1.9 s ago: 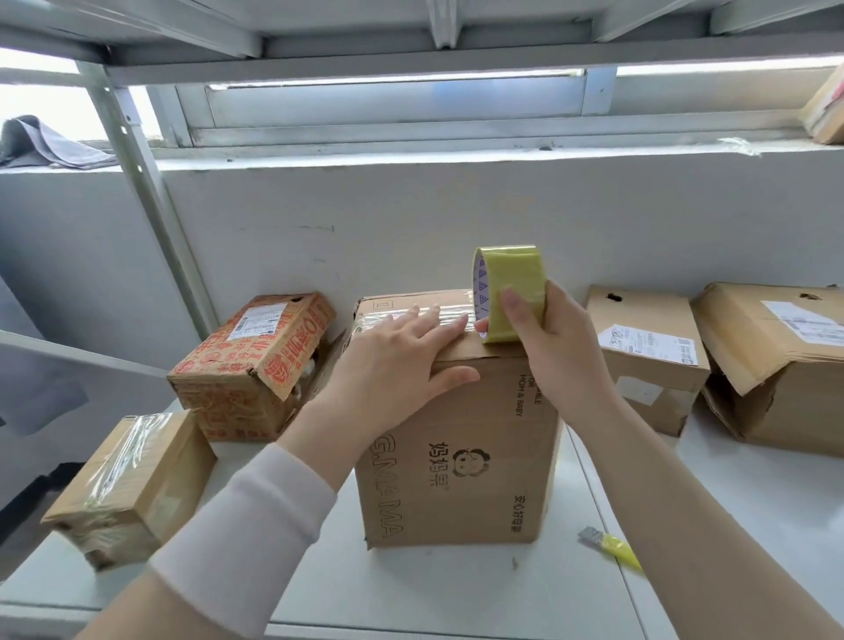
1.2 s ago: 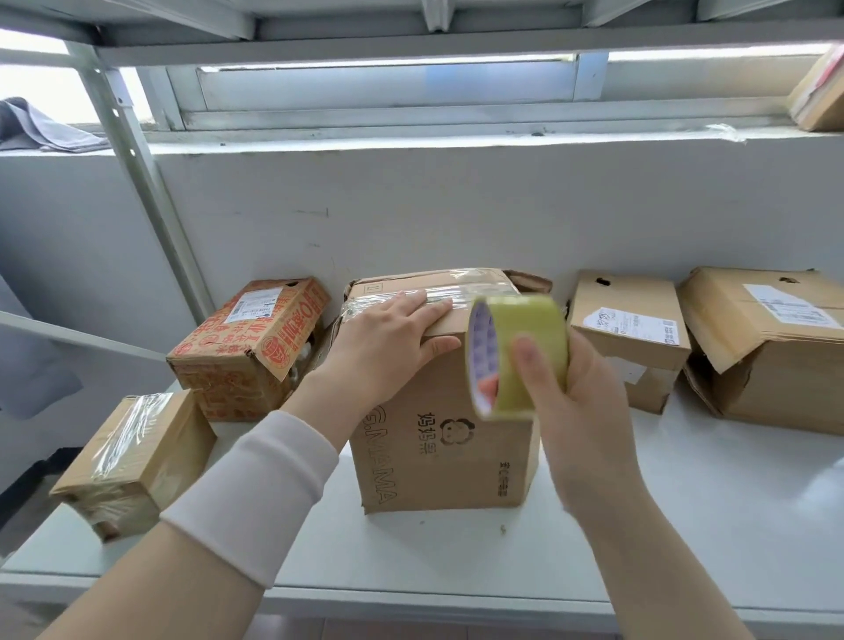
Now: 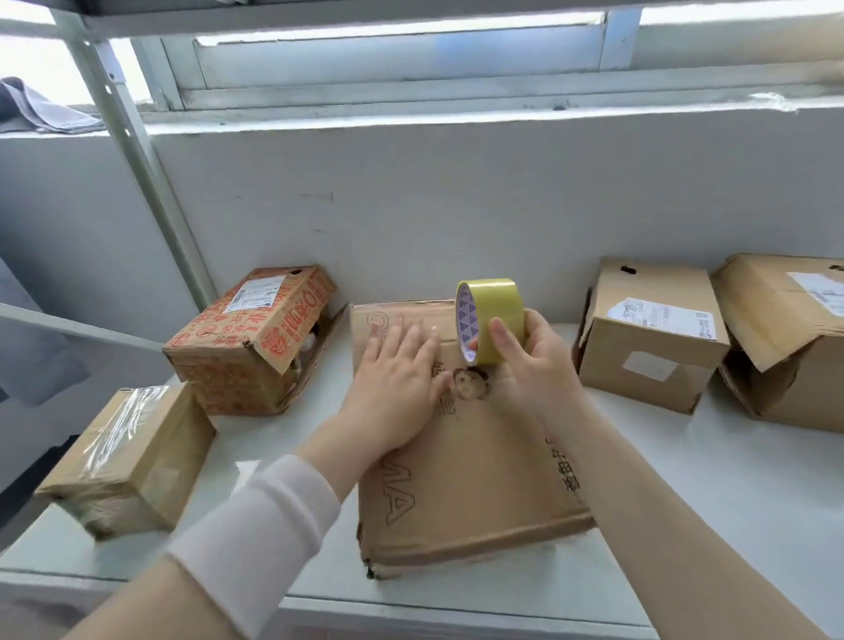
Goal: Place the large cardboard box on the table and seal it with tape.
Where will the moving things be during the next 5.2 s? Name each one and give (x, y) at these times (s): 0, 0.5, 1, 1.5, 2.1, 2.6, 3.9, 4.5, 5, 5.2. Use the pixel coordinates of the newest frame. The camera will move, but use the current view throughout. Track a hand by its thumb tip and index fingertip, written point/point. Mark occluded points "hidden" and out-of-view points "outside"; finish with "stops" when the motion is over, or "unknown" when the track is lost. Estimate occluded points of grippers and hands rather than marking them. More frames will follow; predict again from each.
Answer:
large brown cardboard box: (464, 442) (468, 448) (461, 444) (465, 439) (473, 442) (459, 448) (457, 352) (485, 413) stops
yellowish packing tape roll: (489, 321) (494, 354) (515, 415) (556, 497) (555, 579) (562, 501) (486, 247) (509, 259) (532, 320) (553, 334)
left hand: (442, 362)/(429, 316) (446, 362)/(442, 334) (443, 357)/(439, 333) (442, 356)/(439, 333) (449, 365)/(445, 352) (427, 476)/(404, 441) (445, 428)/(423, 278) (476, 377)/(456, 286) (481, 377)/(456, 293) (484, 370)/(457, 291)
right hand: (484, 314)/(483, 317) (484, 336)/(484, 340) (509, 412)/(494, 413) (540, 546)/(528, 504) (538, 602)/(534, 568) (544, 486)/(535, 457) (480, 253)/(470, 262) (505, 207)/(491, 225) (538, 298)/(519, 297) (568, 307)/(545, 316)

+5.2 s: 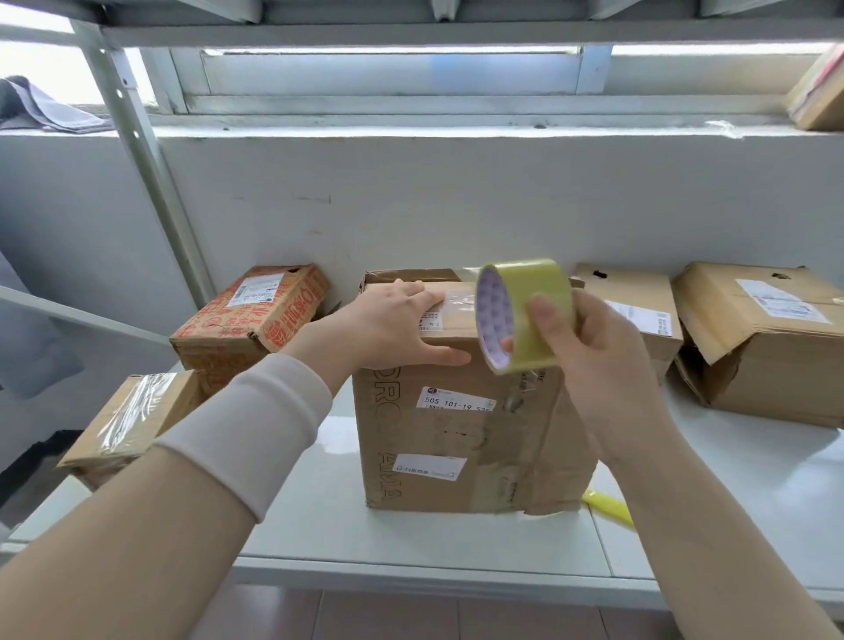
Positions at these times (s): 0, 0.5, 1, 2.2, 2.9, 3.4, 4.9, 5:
large brown cardboard box: (472, 396) (466, 394) (454, 407) (452, 410) (454, 415) (454, 410) (446, 389) (446, 390)
yellowish packing tape roll: (525, 315) (542, 429) (511, 334) (470, 312) (483, 357) (488, 372) (494, 475) (492, 474)
left hand: (470, 352)/(448, 287) (462, 360)/(442, 291) (443, 295)/(422, 304) (421, 333)/(418, 314) (421, 334)/(418, 315) (431, 352)/(423, 326) (442, 423)/(439, 368) (442, 422)/(440, 367)
right hand: (535, 293)/(519, 302) (558, 395)/(535, 414) (527, 287)/(504, 309) (460, 302)/(457, 311) (486, 311)/(467, 339) (482, 360)/(462, 376) (483, 437)/(480, 447) (478, 453)/(473, 457)

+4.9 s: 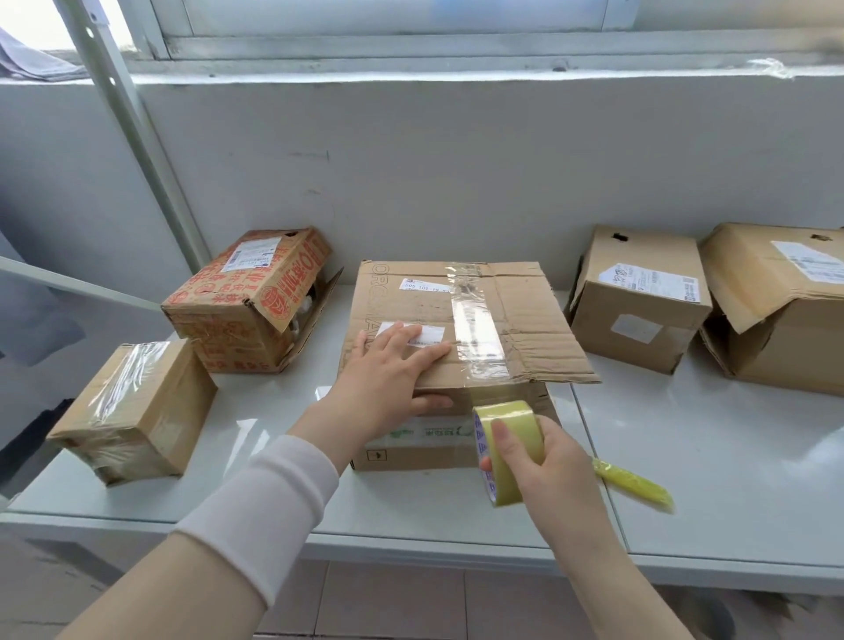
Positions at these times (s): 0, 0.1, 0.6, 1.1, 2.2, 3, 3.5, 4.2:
yellowish packing tape roll: (508, 451) (505, 450) (504, 471) (498, 472) (502, 474) (503, 477) (506, 477) (521, 524)
yellow utility knife: (630, 483) (630, 483) (630, 483) (630, 483) (594, 429) (521, 410) (518, 413) (611, 469)
left hand: (450, 395)/(447, 336) (451, 393)/(448, 335) (452, 387)/(447, 330) (477, 428)/(469, 416) (485, 415)/(493, 427) (480, 413)/(490, 431) (482, 412)/(487, 436) (512, 460)/(525, 478)
right hand: (496, 411)/(492, 421) (491, 427)/(485, 432) (491, 433)/(486, 448) (511, 453)/(484, 465) (573, 418)/(571, 409) (531, 409)/(525, 401) (533, 413)/(523, 405) (613, 472)/(609, 464)

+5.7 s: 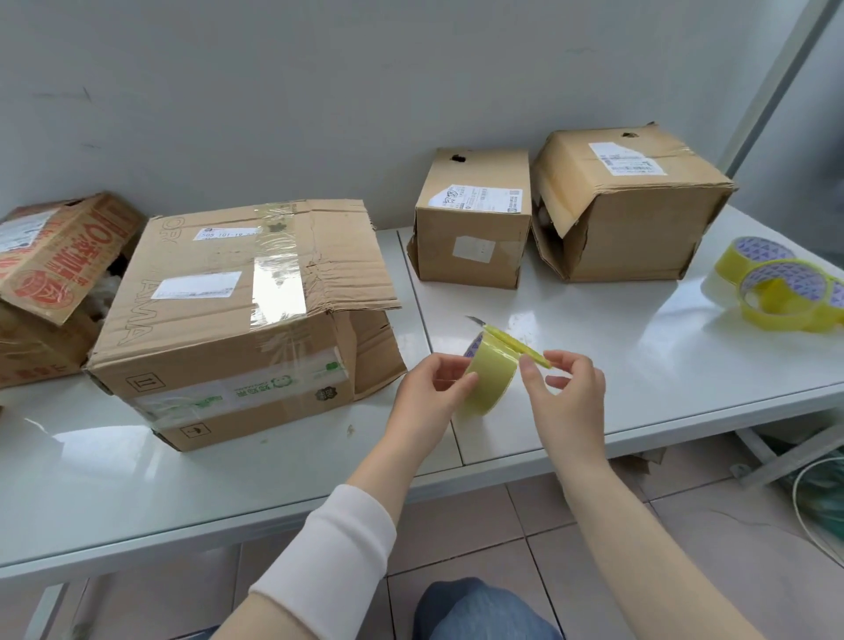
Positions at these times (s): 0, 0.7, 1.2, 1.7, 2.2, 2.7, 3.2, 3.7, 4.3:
large brown cardboard box: (251, 317) (251, 317) (248, 316) (187, 332) (77, 360) (167, 356) (218, 357) (226, 356) (212, 358)
yellowish packing tape roll: (487, 373) (462, 360) (462, 360) (462, 360) (462, 360) (462, 360) hidden hidden (478, 358)
left hand: (474, 375)/(474, 366) (359, 276)/(355, 269) (161, 301)/(167, 330) (133, 400)/(178, 398) (65, 260)/(54, 273) (140, 278)/(137, 293) (179, 234)/(132, 270) (198, 246)/(120, 222) (518, 432)/(495, 391)
right hand: (527, 354)/(545, 350) (482, 308)/(474, 312) (378, 297)/(359, 312) (258, 268)/(254, 247) (53, 337)/(100, 345) (175, 278)/(209, 270) (207, 297)/(267, 275) (251, 276)/(304, 273) (532, 350)/(536, 346)

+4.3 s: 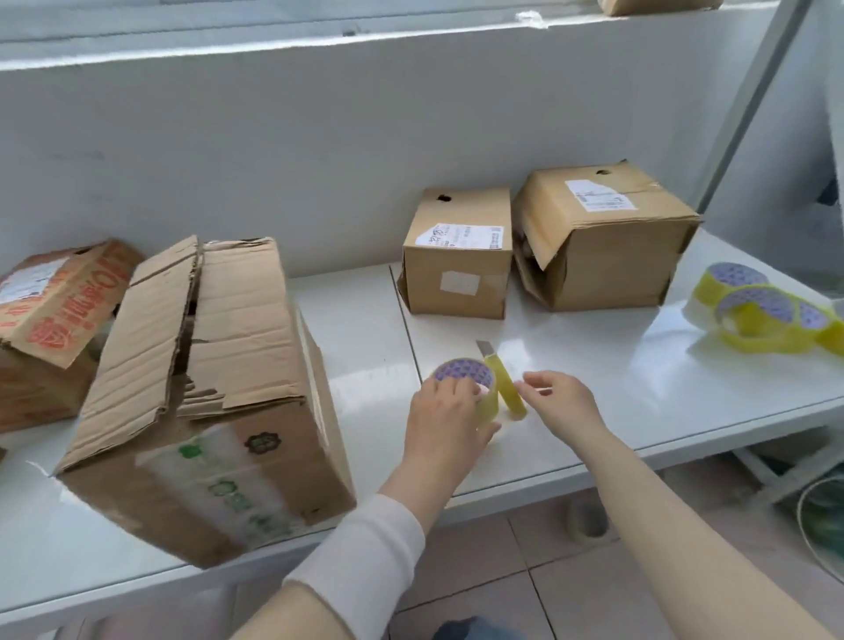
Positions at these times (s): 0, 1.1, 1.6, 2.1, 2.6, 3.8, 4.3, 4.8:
yellowish packing tape roll: (464, 389) (437, 386) (432, 389) (418, 393) (424, 376) (186, 259) (164, 271) (193, 281)
yellow utility knife: (502, 380) (443, 345) (439, 338) (464, 369) (462, 427) (382, 414) stops
left hand: (505, 461)/(481, 421) (433, 351)/(426, 338) (427, 337)/(421, 345) (424, 352)/(415, 364) (427, 317)/(413, 333) (68, 60)/(46, 77) (55, 65)/(36, 78) (213, 219)/(199, 231)
right hand: (516, 380)/(522, 375) (460, 339)/(454, 334) (453, 332)/(453, 325) (466, 360)/(467, 361) (469, 388)/(463, 395) (138, 284)/(142, 274) (117, 239)/(127, 233) (134, 255)/(140, 263)

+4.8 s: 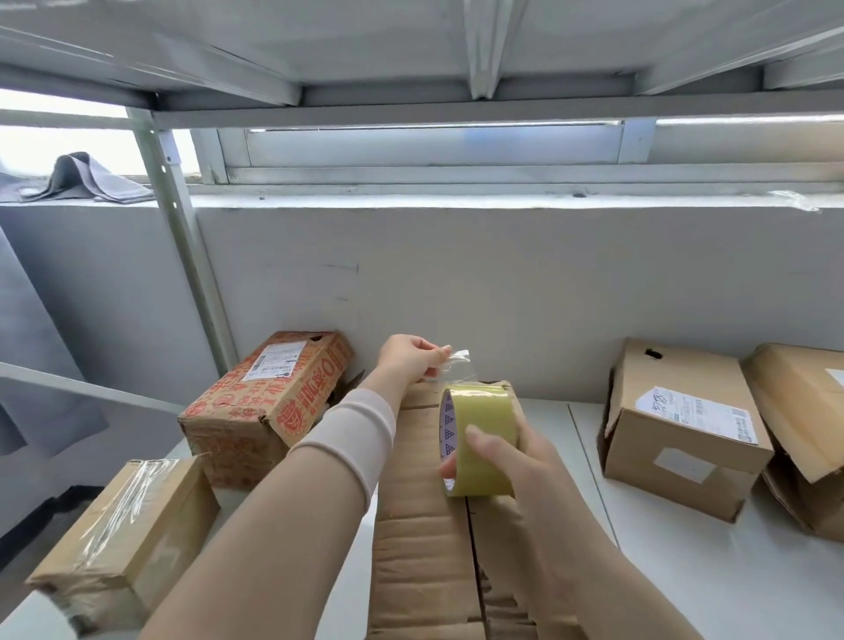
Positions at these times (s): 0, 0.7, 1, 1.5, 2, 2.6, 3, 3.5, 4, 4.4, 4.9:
large brown cardboard box: (448, 534) (448, 534) (448, 517) (462, 564) (468, 574) (474, 569) (483, 563) (490, 608) (492, 600) (503, 532) (470, 451)
yellowish packing tape roll: (477, 439) (471, 434) (469, 436) (473, 438) (470, 441) (511, 573) outside outside outside (529, 477) (480, 328)
left hand: (453, 350)/(441, 360) (452, 374)/(437, 381) (432, 390)/(418, 381) (475, 379)/(455, 403) (452, 388)/(453, 392) (466, 380)/(454, 388) (465, 382)/(454, 388) (452, 410)/(440, 371) outside/(420, 549) (435, 388)/(400, 369) (410, 323)/(403, 321)
right hand: (457, 417)/(450, 420) (457, 419)/(452, 421) (456, 424)/(452, 420) (456, 425)/(460, 410) (450, 438)/(454, 430) (487, 503)/(485, 515) outside outside outside (512, 391)/(490, 429) (486, 326)/(468, 333)

